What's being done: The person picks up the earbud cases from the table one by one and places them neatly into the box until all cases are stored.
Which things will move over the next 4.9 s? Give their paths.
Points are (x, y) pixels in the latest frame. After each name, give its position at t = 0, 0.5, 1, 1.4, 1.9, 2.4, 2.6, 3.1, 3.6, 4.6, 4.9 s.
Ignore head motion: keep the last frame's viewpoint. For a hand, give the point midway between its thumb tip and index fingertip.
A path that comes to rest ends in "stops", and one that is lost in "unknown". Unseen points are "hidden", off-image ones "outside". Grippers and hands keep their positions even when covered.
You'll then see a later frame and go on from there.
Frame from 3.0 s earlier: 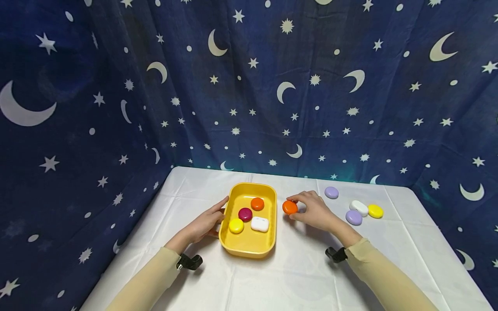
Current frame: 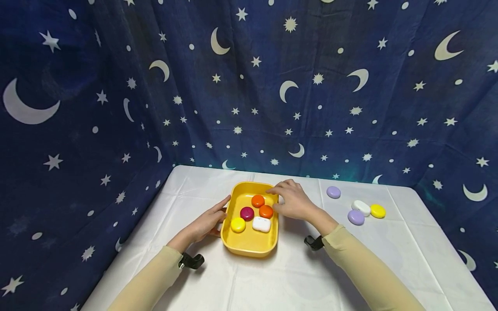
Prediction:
round yellow earbud case: (377, 211) (377, 211) (377, 211) (377, 211) (377, 211) (377, 211) (377, 209) (378, 209) (377, 210) (359, 195) (334, 195)
right hand: (273, 200) (284, 200) (311, 201) (341, 200) (376, 202) (384, 207) (383, 209) (383, 212) (383, 214) (361, 196) (337, 196)

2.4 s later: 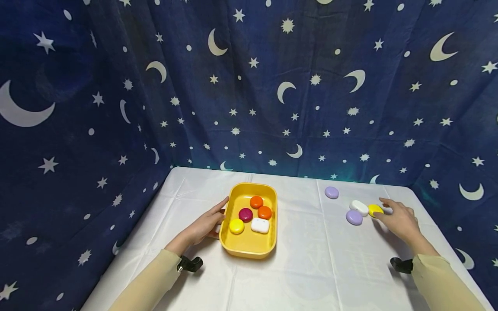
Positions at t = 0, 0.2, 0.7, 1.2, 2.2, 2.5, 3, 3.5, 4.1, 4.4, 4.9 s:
round yellow earbud case: (376, 210) (375, 209) (376, 209) (375, 210) (357, 196) (333, 196) (302, 200) (274, 206) (256, 222) (252, 227) (249, 235)
right hand: (382, 207) (381, 209) (381, 212) (381, 213) (359, 196) (335, 196) (303, 202) (275, 208) (256, 226) (252, 231) (251, 233)

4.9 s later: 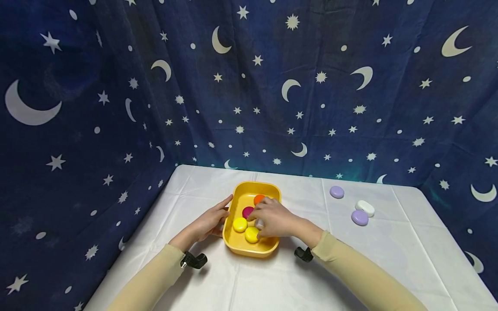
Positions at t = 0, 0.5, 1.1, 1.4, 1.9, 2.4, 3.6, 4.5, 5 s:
round yellow earbud case: (252, 234) (241, 241) stops
oval white earbud case: (365, 208) (365, 208) (365, 208) (365, 208) hidden hidden (365, 206) (365, 206) (368, 197)
right hand: (254, 232) (256, 226) (273, 213) (290, 205) (321, 197) (360, 191) (371, 206) (370, 209) (372, 199)

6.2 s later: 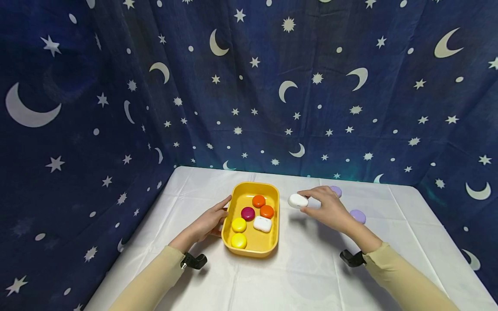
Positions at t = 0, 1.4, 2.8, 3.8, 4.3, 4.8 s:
oval white earbud case: (298, 200) (257, 223) (254, 236) stops
right hand: (302, 203) (260, 227) (282, 210) (338, 207) (353, 210) (360, 215)

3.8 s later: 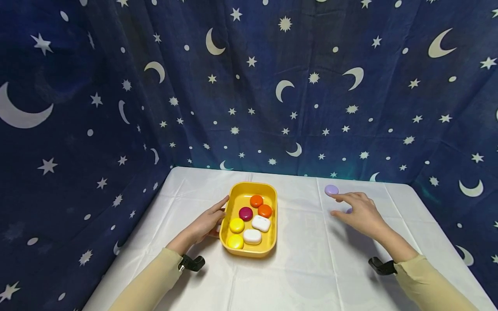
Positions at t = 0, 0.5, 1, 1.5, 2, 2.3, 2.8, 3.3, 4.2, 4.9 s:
round lavender earbud case: (354, 214) (354, 214) (354, 214) (355, 214) (355, 214) (354, 214) (338, 206) (302, 199) (257, 203) (248, 215)
right hand: (335, 205) (350, 209) (357, 213) (357, 216) (357, 217) (357, 217) (340, 207) (304, 201) (257, 207) (249, 218)

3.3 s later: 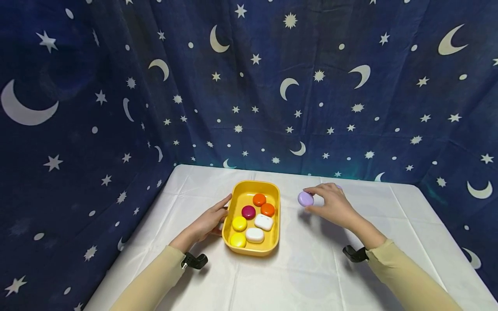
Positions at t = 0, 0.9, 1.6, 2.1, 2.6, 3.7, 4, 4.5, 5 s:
round lavender earbud case: (306, 199) (260, 202) (251, 214) (252, 221) stops
right hand: (308, 201) (260, 206) (251, 217) (260, 211) (270, 204) (329, 190) (337, 192) stops

